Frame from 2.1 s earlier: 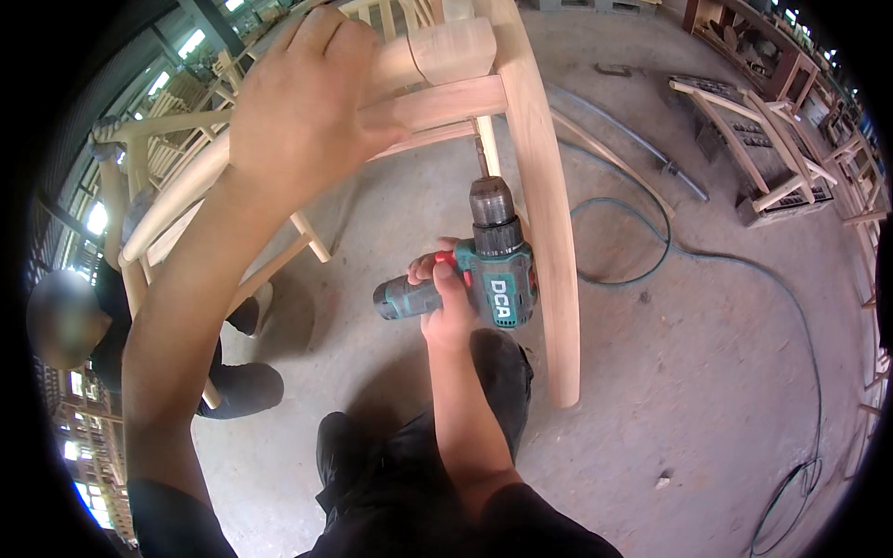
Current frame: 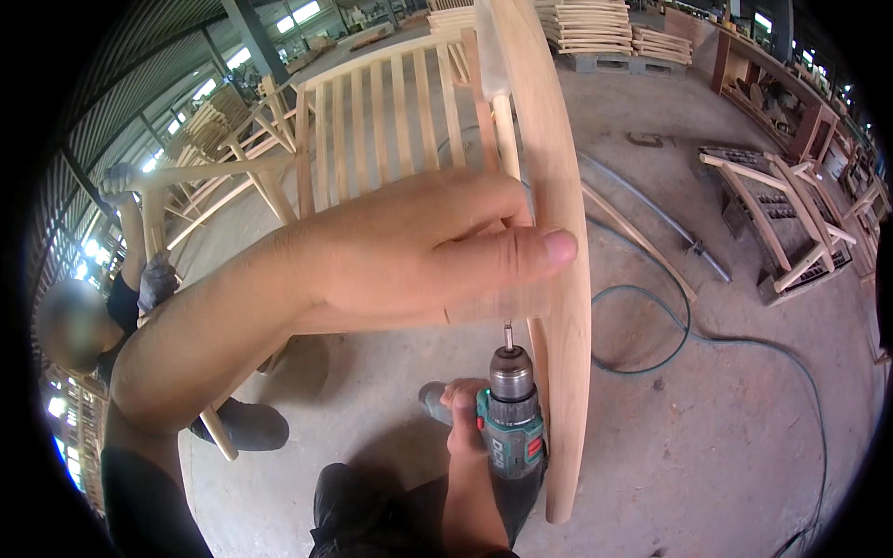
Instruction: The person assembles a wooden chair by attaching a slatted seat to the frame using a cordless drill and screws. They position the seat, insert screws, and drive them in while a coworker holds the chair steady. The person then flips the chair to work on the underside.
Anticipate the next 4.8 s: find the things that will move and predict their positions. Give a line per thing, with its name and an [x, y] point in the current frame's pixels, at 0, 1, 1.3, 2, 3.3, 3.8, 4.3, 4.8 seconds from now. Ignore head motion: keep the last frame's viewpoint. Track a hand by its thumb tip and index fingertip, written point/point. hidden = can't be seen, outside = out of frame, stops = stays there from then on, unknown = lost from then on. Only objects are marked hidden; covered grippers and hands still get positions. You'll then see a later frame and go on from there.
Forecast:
teal cordless drill: [509, 418] [513, 416] [513, 415] [523, 401] [328, 457] [294, 467] [318, 471] [316, 465]
slatted wooden armchair: [412, 209] [397, 207] [397, 202] [393, 190] [257, 244] [257, 244] [330, 208] [303, 209]
brass screw: hidden hidden hidden hidden [203, 402] [198, 408] [261, 378] [260, 346]
left hand: [537, 248]/[495, 258] [548, 262]/[507, 271] [553, 264]/[508, 276] [566, 242]/[520, 249] [197, 395]/[199, 382] [198, 422]/[193, 384] [245, 392]/[244, 379] [248, 425]/[238, 397]
right hand: [459, 395]/[463, 401] [458, 391]/[465, 395] [455, 388]/[463, 391] [461, 369]/[468, 369] [303, 462]/[310, 461] [286, 486]/[286, 481] [306, 486]/[295, 463] [293, 462]/[287, 440]

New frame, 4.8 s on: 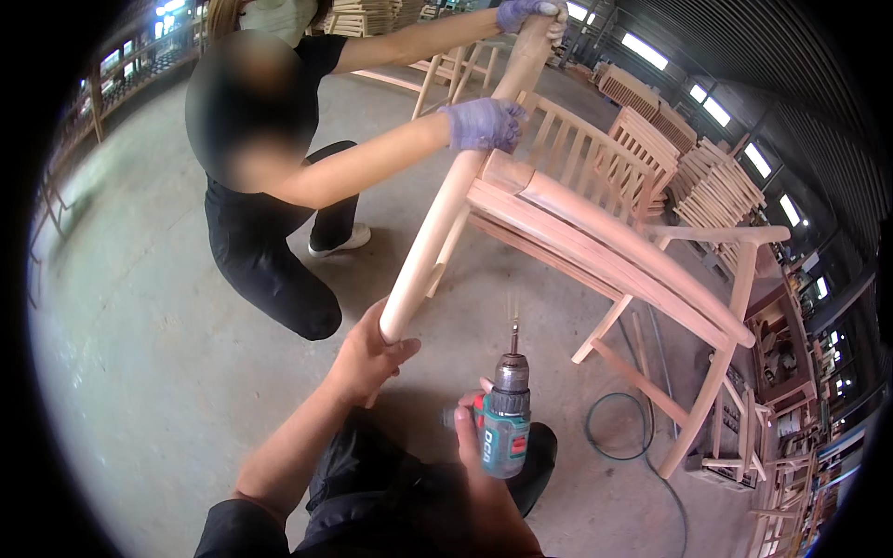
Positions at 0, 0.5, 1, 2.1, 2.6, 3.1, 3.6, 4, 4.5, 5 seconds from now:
teal cordless drill: [505, 421] [464, 367] [461, 333] [471, 317] [462, 309] [458, 303] [464, 298] [462, 282] [461, 293] [455, 300]
slatted wooden armchair: [593, 244] [602, 247] [599, 236] [603, 241] [602, 242] [601, 240] [608, 239] [609, 230] [605, 237] [606, 238]
brass screw: [515, 306] [487, 252] [490, 223] [502, 226] [502, 214] hidden hidden hidden [497, 196] [493, 198]
left hand: [414, 346]/[398, 307] [438, 368]/[407, 328] [442, 353]/[410, 310] [440, 364]/[423, 312] [425, 333]/[421, 289] [445, 275]/[449, 200] [456, 248]/[471, 180] [561, 144]/[540, 143] [496, 188]/[548, 137] [497, 183]/[541, 136]
right hand: [457, 406]/[475, 388] [455, 359]/[467, 348] [452, 330]/[469, 313] [471, 324]/[493, 304] [464, 317]/[489, 297] [462, 312]/[487, 292] [466, 306]/[490, 285] [468, 294]/[488, 276] [455, 297]/[480, 277] [450, 303]/[474, 282]

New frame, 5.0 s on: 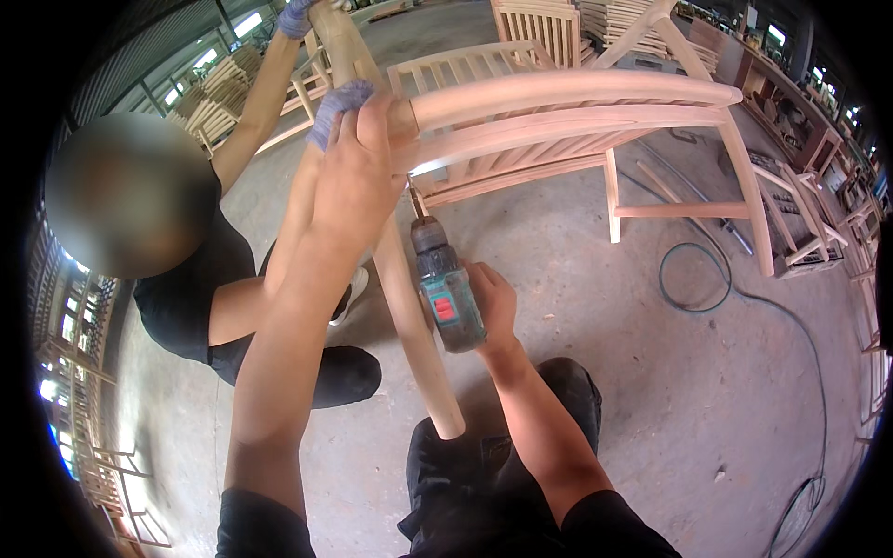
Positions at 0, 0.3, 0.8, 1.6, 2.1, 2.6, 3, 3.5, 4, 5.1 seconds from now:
teal cordless drill: [448, 292] [450, 296] [448, 294] [460, 328] [460, 354] [453, 330] [456, 329] [456, 345] [452, 349] [510, 331]
slatted wooden armchair: [547, 126] [551, 127] [554, 133] [495, 113] [471, 99] [467, 92] [465, 86] [460, 91] [444, 86] [517, 105]
left hand: [395, 168]/[389, 99] [399, 175]/[389, 103] [399, 176]/[391, 114] [388, 114]/[397, 135] [387, 119]/[399, 128] [385, 120]/[395, 141] [398, 114]/[403, 132] [393, 121]/[397, 139] [394, 110]/[396, 124] [389, 116]/[396, 134]
right hand: [446, 298]/[452, 263] [445, 300]/[457, 268] [456, 292]/[458, 264] [444, 315]/[448, 310] [442, 330]/[444, 324] [443, 305]/[446, 293] [442, 302]/[445, 289] [441, 304]/[441, 295] [439, 299]/[435, 289] [487, 328]/[488, 309]

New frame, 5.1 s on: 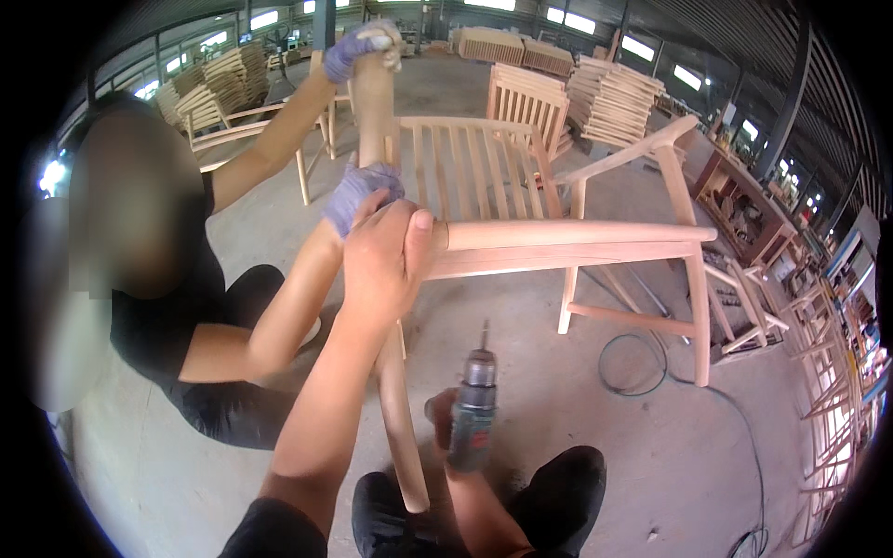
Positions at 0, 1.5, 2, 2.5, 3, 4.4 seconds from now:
teal cordless drill: [473, 412] [570, 544] hidden hidden hidden hidden
slatted wooden armchair: [537, 234] [565, 353] [550, 390] [549, 442] [507, 442] [509, 428]
small wooden shim: [419, 155] [419, 155] [419, 155] [419, 155] [419, 155] [361, 523]
left hand: [425, 215]/[421, 228] [427, 409]/[422, 386] [439, 512]/[443, 502] [400, 528]/[393, 519] [379, 536]/[345, 517] [330, 496]/[315, 498]
right hand: [453, 407]/[454, 390] [558, 554]/[562, 549] [699, 403]/[693, 398] [700, 442]/[704, 412] [679, 465]/[683, 446] [652, 448]/[650, 442]

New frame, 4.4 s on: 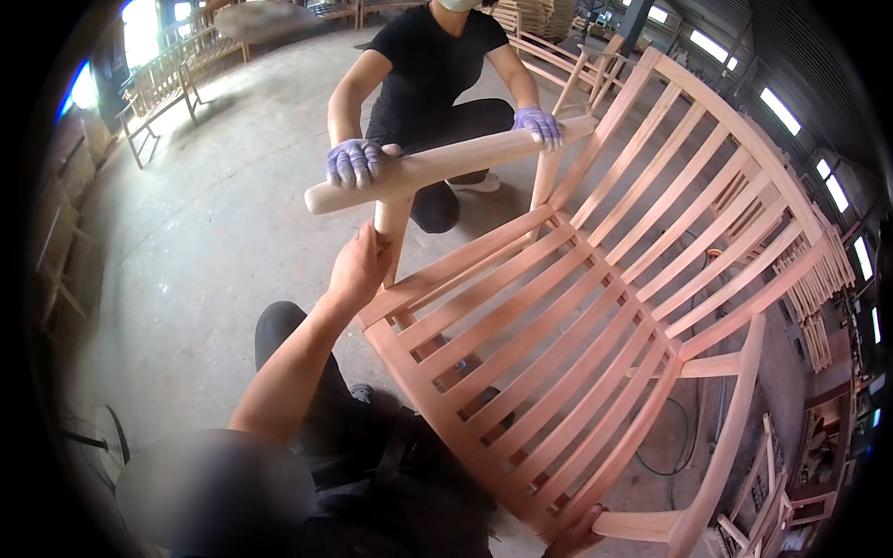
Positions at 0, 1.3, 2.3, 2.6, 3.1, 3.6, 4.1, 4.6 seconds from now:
slatted wooden armchair: [537, 342] [539, 349] [560, 354] [553, 352] [545, 341] [534, 350] [538, 358] [555, 367]
small wooden shim: [389, 261] [351, 287] [351, 291] [344, 294] [351, 281] [361, 341] [387, 375] hidden
left hand: [388, 246]/[377, 240] [355, 285]/[370, 297] [352, 287]/[378, 285] [347, 292]/[372, 291] [362, 279]/[385, 277] [364, 356]/[365, 361] [389, 431]/[383, 425] [484, 398]/[497, 351]
right hand: [592, 510]/[596, 507] [571, 521]/[590, 524] [574, 520]/[590, 519] [568, 518]/[582, 522] [569, 511]/[585, 517] [577, 509]/[595, 514] [571, 512]/[589, 515] [562, 512]/[577, 521]

